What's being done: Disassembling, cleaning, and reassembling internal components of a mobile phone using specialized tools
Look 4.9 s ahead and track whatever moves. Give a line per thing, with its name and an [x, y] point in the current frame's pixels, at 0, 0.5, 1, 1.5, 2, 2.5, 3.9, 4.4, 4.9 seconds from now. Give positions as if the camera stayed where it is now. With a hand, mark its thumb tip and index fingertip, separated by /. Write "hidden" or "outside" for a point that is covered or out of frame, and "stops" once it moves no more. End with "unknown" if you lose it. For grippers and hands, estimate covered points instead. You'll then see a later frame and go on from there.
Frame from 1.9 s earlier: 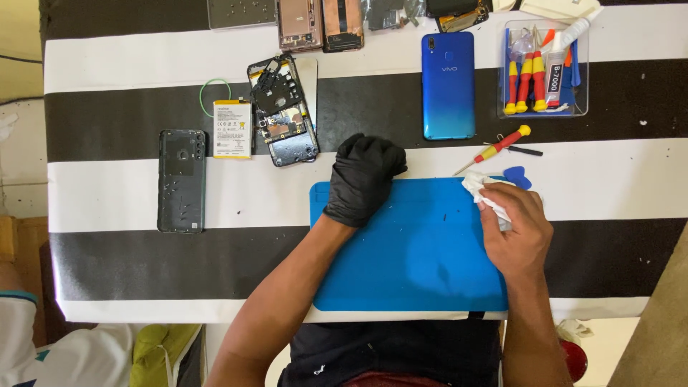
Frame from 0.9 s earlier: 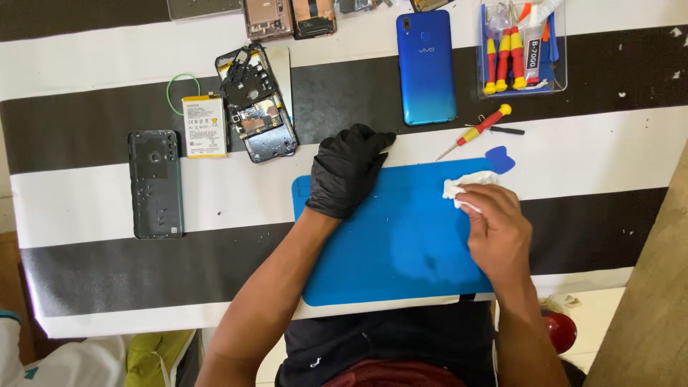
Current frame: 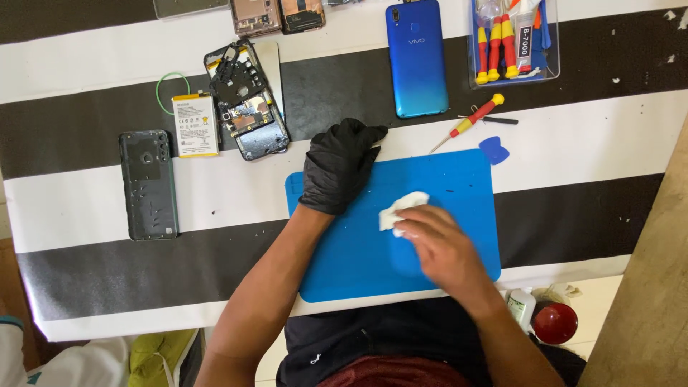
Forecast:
crumpled white tissue: [401, 212] [487, 194] [387, 197] [522, 187] [519, 181] stops
clear plastic tool box: [514, 40] [514, 40] [514, 40] [514, 40] [514, 40] [514, 40] [514, 31] [515, 49] [406, 112]
white glue tube: outside outside outside outside outside outside outside [549, 7] [439, 69]
B-7000 glue tube: [525, 40] [525, 40] [525, 40] [525, 40] [525, 40] [525, 40] [525, 40] [528, 63] [417, 126]
left hand: [371, 145]/[367, 116] [369, 146]/[364, 115] [363, 143]/[359, 112] [346, 148]/[364, 107] [348, 133]/[359, 117] [352, 128]/[354, 97] [360, 135]/[367, 103] [363, 137]/[362, 96] [344, 123]/[354, 110]
right hand: [406, 233]/[393, 229] [489, 205]/[479, 199] [398, 211]/[381, 206] [520, 184]/[520, 172] [515, 181]/[514, 171] [513, 183]/[513, 172] [555, 53]/[555, 51] [567, 82]/[566, 81] [454, 139]/[450, 139]

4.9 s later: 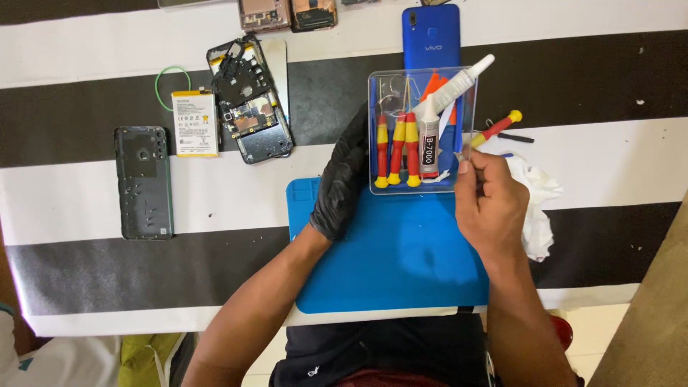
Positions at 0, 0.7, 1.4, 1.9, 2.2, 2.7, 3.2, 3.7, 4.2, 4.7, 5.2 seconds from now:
clear plastic tool box: [419, 131] [397, 155] [403, 185] [407, 190] [412, 190] [409, 188] [406, 184] [405, 185] [465, 166] [630, 58] [574, 55]
white glue tube: [457, 86] [435, 116] [438, 150] [447, 162] [450, 184] [444, 200] [419, 219] [443, 183] [505, 134] [677, 21] [606, 33]
B-7000 glue tube: [429, 143] [407, 173] [409, 198] [413, 206] [420, 211] [408, 208] [389, 204] [397, 199] [458, 182] [633, 55] [573, 66]
blue Vivo phone: [432, 45] [432, 45] [432, 45] [432, 45] [432, 45] [432, 45] [432, 45] [432, 45] [432, 45] [432, 45] [434, 63]
left hand: [352, 135]/[363, 120] [348, 171]/[346, 147] [351, 161]/[358, 143] [362, 161]/[373, 152] [358, 155]/[376, 149] [362, 158]/[370, 151] [345, 163]/[354, 151] [346, 171]/[358, 147] [371, 171]/[388, 140] [379, 173]/[401, 148] [475, 115]/[463, 67]
right hand: [468, 161]/[464, 161] [452, 184]/[452, 170] [463, 179]/[461, 156] [463, 173]/[493, 130] [469, 183]/[485, 164] [450, 206]/[470, 197] [422, 245]/[433, 232] [459, 186]/[475, 167] [509, 181]/[503, 155] [674, 63]/[654, 62] [605, 75]/[605, 59]

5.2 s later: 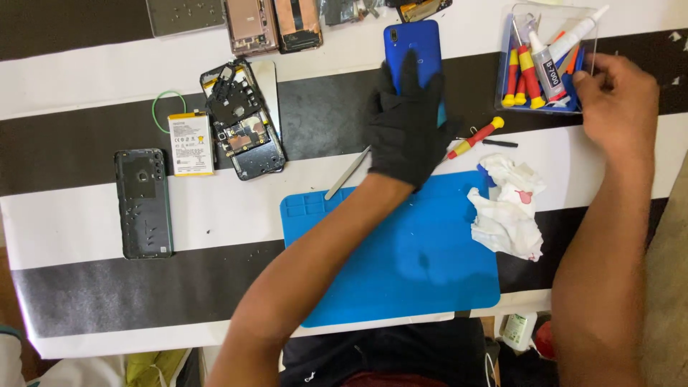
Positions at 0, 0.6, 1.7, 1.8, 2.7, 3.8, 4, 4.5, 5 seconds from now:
blue Vivo phone: [415, 73] [388, 81] [406, 69] [406, 71] [399, 84] stops
metal tweezers: [348, 173] [348, 173] [348, 173] [348, 173] [357, 159] [406, 246] [408, 253] [447, 241] [424, 246]
left hand: [458, 120]/[442, 75] [423, 126]/[380, 66] [439, 108]/[409, 66] [433, 109]/[412, 65] [337, 167]/[333, 167] [387, 214]/[392, 204] [374, 211]/[391, 205] [314, 223]/[318, 207] [218, 217]/[222, 204]
right hand: [581, 75]/[580, 60] [582, 73]/[581, 61] [585, 72]/[583, 60] [586, 71]/[582, 62] [469, 120]/[476, 77] [407, 226]/[404, 210] [410, 224]/[410, 207] [446, 205]/[450, 202] [435, 214]/[439, 218]

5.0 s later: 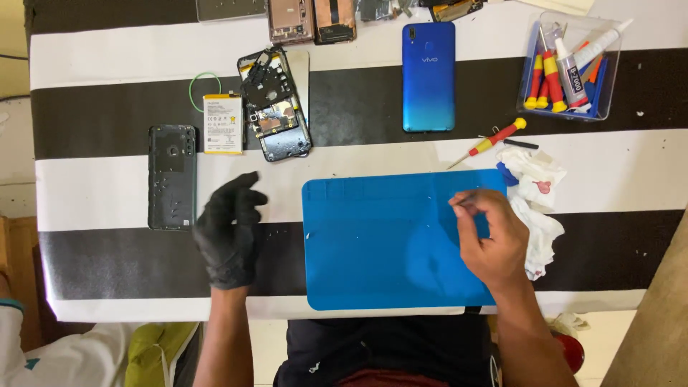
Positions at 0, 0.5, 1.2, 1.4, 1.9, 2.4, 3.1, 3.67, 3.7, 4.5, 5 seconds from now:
metal tweezers: [464, 201] [435, 210] [438, 214] [438, 213] [435, 213] [445, 191] [452, 189] [470, 206] [469, 205] [438, 207] [449, 189]
opened phone chassis: [274, 105] [274, 105] [273, 104] [271, 103] [267, 102] [351, 187] [387, 220] [383, 225] stops
black motherboard cover: [268, 87] [268, 87] [267, 86] [267, 85] [263, 85] [352, 171] [386, 207] stops
left hand: [249, 189]/[254, 177] [311, 144]/[285, 120] [309, 134]/[240, 119] [310, 138]/[231, 120] [278, 126]/[218, 112] [372, 236]/[298, 195] [414, 271]/[353, 216] [352, 169]/[364, 136] [355, 165]/[367, 132] [384, 178]/[384, 148] [392, 169]/[391, 144]
right hand: [457, 202]/[461, 206] [432, 207]/[432, 207] [435, 208]/[436, 217] [436, 207]/[439, 217] [445, 206]/[442, 214] [447, 201]/[453, 207] [451, 202]/[459, 205] [454, 213]/[458, 214] [455, 213]/[460, 214] [436, 207]/[435, 210] [450, 201]/[451, 201]

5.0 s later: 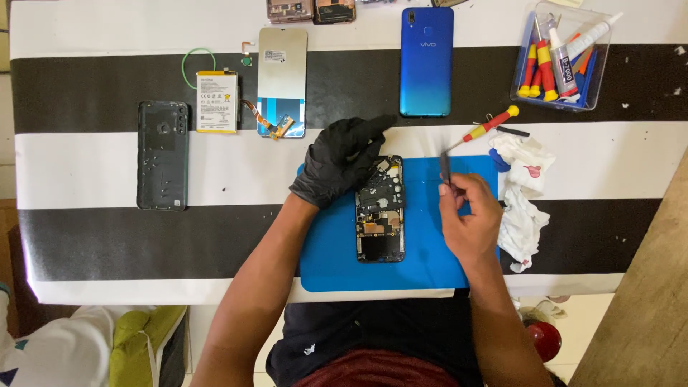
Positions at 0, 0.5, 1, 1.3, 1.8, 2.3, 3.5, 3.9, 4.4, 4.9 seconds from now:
metal tweezers: [445, 170] [417, 143] [456, 142] [438, 138] [440, 142] [445, 136] [451, 133] [482, 98] [457, 95] [456, 97]
left hand: [388, 151]/[389, 126] [393, 157]/[393, 142] [360, 121]/[357, 113] [361, 126]/[358, 114] [363, 130]/[358, 112] [366, 137]/[359, 115] [372, 146]/[364, 115] [379, 113]/[373, 88] [414, 119]/[406, 80] [421, 113]/[411, 73]
right hand: [446, 182]/[447, 182] [419, 140]/[417, 133] [444, 136]/[442, 140] [421, 143]/[422, 146] [429, 136]/[429, 144] [435, 132]/[434, 139] [427, 132]/[434, 141] [479, 117]/[469, 98] [441, 117]/[462, 88] [444, 117]/[464, 90]

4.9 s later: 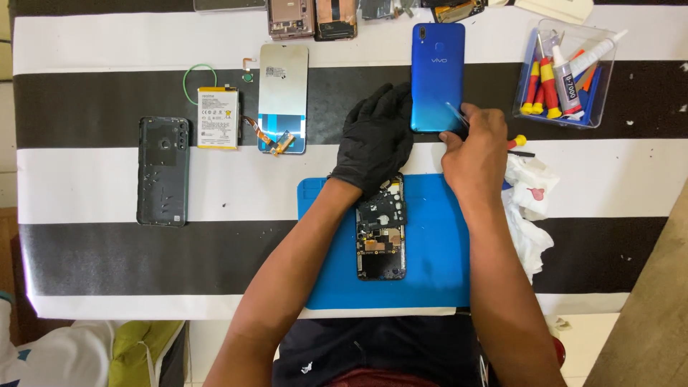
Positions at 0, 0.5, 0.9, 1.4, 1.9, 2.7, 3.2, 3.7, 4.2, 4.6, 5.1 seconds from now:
metal tweezers: [458, 114] [488, 123] [452, 163] [435, 169] [428, 171] [510, 153] [426, 165] [431, 166] [421, 166] [411, 191] [425, 158]
black motherboard cover: [382, 212] [382, 212] [382, 212] [382, 212] [384, 218] [444, 196] hidden hidden hidden hidden hidden
black SIM card tray: hidden hidden hidden hidden hidden [386, 196] [386, 196] [381, 198] [375, 195] [374, 194] [381, 181]
left hand: [422, 130]/[412, 90] [378, 136]/[378, 95] [368, 158]/[381, 140] [371, 164]/[376, 146] [378, 170]/[368, 138] [361, 162]/[376, 146] [370, 170]/[372, 146] [374, 165]/[373, 144] [375, 164]/[371, 141] [374, 165]/[370, 140] [370, 165]/[376, 145]
right hand: [446, 134]/[466, 108] [473, 139]/[464, 121] [428, 172]/[432, 168] [408, 182]/[420, 189] [403, 183]/[409, 191] [482, 155]/[491, 156] [400, 175]/[407, 182] [404, 172]/[407, 183] [394, 173]/[400, 180] [392, 196]/[390, 192] [399, 168]/[406, 174]

